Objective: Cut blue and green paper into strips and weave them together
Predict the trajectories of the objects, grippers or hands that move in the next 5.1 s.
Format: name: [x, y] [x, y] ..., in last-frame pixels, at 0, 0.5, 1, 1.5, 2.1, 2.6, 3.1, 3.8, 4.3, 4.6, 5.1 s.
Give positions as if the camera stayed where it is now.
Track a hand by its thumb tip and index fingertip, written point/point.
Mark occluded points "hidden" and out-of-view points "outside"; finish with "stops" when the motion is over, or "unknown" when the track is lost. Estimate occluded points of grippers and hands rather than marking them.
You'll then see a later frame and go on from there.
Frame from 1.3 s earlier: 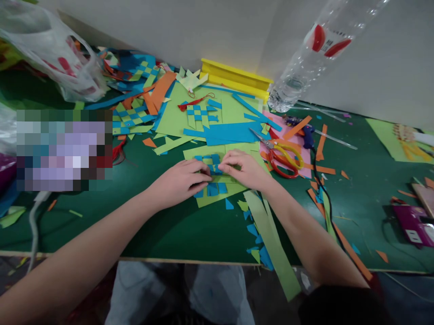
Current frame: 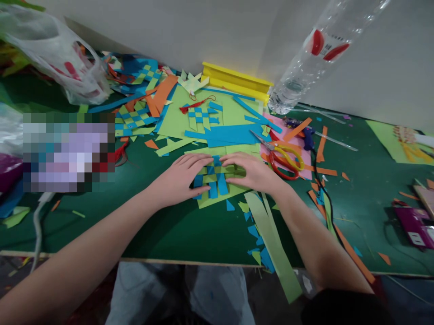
blue and green woven paper piece: [212, 177] [211, 177] [212, 178] [213, 176] [214, 178] [214, 178] [213, 179] [213, 179] [214, 179] [215, 179] [216, 163]
left hand: [211, 187]/[214, 162] [210, 182]/[211, 159] [200, 186]/[203, 159] [201, 185]/[205, 161] [201, 184]/[205, 164] [207, 186]/[210, 163] [199, 173]/[203, 163] [196, 171]/[200, 163] [197, 171]/[207, 162] [203, 171]/[212, 172] [198, 165]/[202, 167]
right hand: [226, 181]/[220, 169] [228, 180]/[222, 167] [227, 183]/[219, 164] [230, 176]/[222, 160] [223, 184]/[218, 163] [229, 184]/[223, 164] [227, 183]/[218, 165] [225, 180]/[222, 177] [226, 180]/[222, 176] [226, 180]/[222, 176] [241, 162]/[223, 162]

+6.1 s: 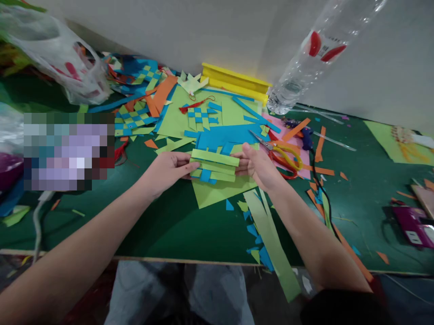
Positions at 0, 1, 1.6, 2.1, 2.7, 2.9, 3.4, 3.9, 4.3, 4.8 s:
blue and green woven paper piece: [214, 165] [201, 188] [200, 183] [199, 179] [194, 170] [193, 171] [197, 171] [200, 176] [202, 175] [204, 177]
left hand: [204, 165]/[202, 168] [209, 175]/[204, 168] [204, 168]/[199, 163] [201, 164]/[196, 160] [191, 154]/[185, 149] [191, 154]/[185, 149] [194, 153]/[190, 147] [201, 166]/[205, 149] [179, 154]/[174, 154] [190, 162]/[189, 166]
right hand: [238, 144]/[229, 159] [211, 191]/[210, 187] [214, 183]/[214, 181] [216, 183]/[218, 173] [218, 184]/[217, 169] [218, 179]/[217, 169] [226, 165]/[225, 163] [227, 164]/[223, 161] [236, 164]/[224, 162] [238, 162]/[226, 158]

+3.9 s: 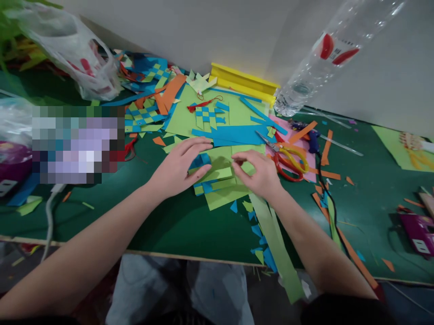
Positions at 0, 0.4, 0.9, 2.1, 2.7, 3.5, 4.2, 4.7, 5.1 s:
blue and green woven paper piece: [207, 174] [208, 174] [211, 176] [208, 176] [206, 175] [205, 171] [201, 171] stops
left hand: [209, 165]/[214, 148] [187, 153]/[181, 152] [198, 161]/[196, 164] [199, 193]/[210, 158] [207, 182]/[208, 172] [200, 174]/[192, 169] [191, 170]/[190, 158] [191, 167]/[193, 158] [195, 175]/[198, 162]
right hand: [235, 164]/[230, 161] [242, 164]/[231, 162] [244, 163]/[232, 158] [238, 170]/[233, 177] [222, 184]/[227, 178] [234, 170]/[232, 173] [232, 170]/[231, 173] [214, 176]/[210, 182] [208, 186]/[205, 191]

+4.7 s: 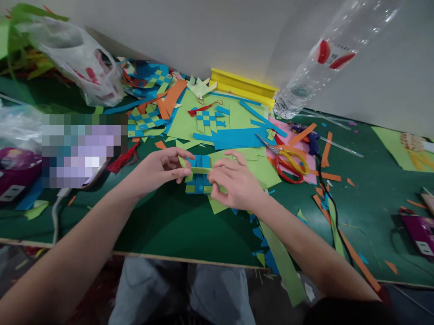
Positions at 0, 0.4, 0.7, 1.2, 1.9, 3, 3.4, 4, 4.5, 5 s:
left hand: [193, 170]/[194, 161] [196, 178]/[199, 165] [193, 169]/[196, 165] [177, 168]/[176, 164] [182, 174]/[178, 174] [186, 184]/[180, 183] [180, 186]/[181, 183] [183, 184]/[177, 184] [181, 183]/[180, 184] [186, 184]/[186, 185]
right hand: [215, 180]/[212, 186] [209, 189]/[206, 194] [206, 193]/[204, 196] [207, 191]/[203, 194] [206, 189]/[202, 189] stops

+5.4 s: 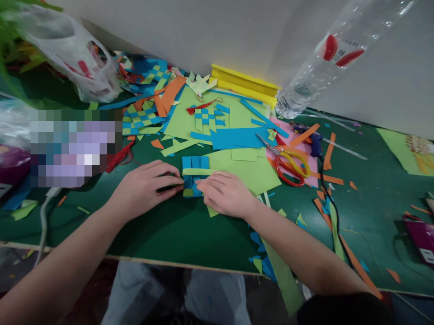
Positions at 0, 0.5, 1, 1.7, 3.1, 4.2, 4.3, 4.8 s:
left hand: [179, 187]/[183, 185] [179, 185]/[182, 183] [176, 185]/[174, 185] [177, 185]/[174, 189] [184, 186]/[180, 188] [187, 185]/[185, 186] [188, 186]/[186, 186] [178, 181]/[183, 174]

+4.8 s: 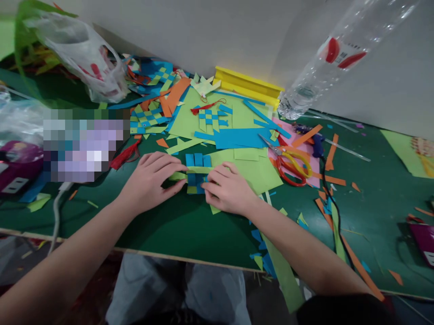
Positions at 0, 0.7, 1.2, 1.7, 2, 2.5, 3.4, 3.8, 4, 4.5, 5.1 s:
blue and green woven paper piece: [199, 173] [199, 174] [200, 174] [203, 172] [205, 171] stops
left hand: [183, 178]/[187, 172] [182, 182]/[177, 183] [186, 181]/[183, 183] [193, 180]/[191, 181] [196, 180]/[196, 181] [188, 175]/[194, 170] [199, 180]/[204, 177] [193, 173]/[199, 171] [199, 182]/[203, 179] stops
right hand: [206, 188]/[204, 187] [206, 189]/[202, 187] [204, 192]/[204, 187] [203, 192]/[208, 188] [208, 191]/[212, 187] [207, 194]/[207, 183] [215, 187]/[217, 182] [215, 186]/[216, 183] [216, 186]/[216, 183] [218, 180]/[216, 177] [215, 181]/[216, 173]

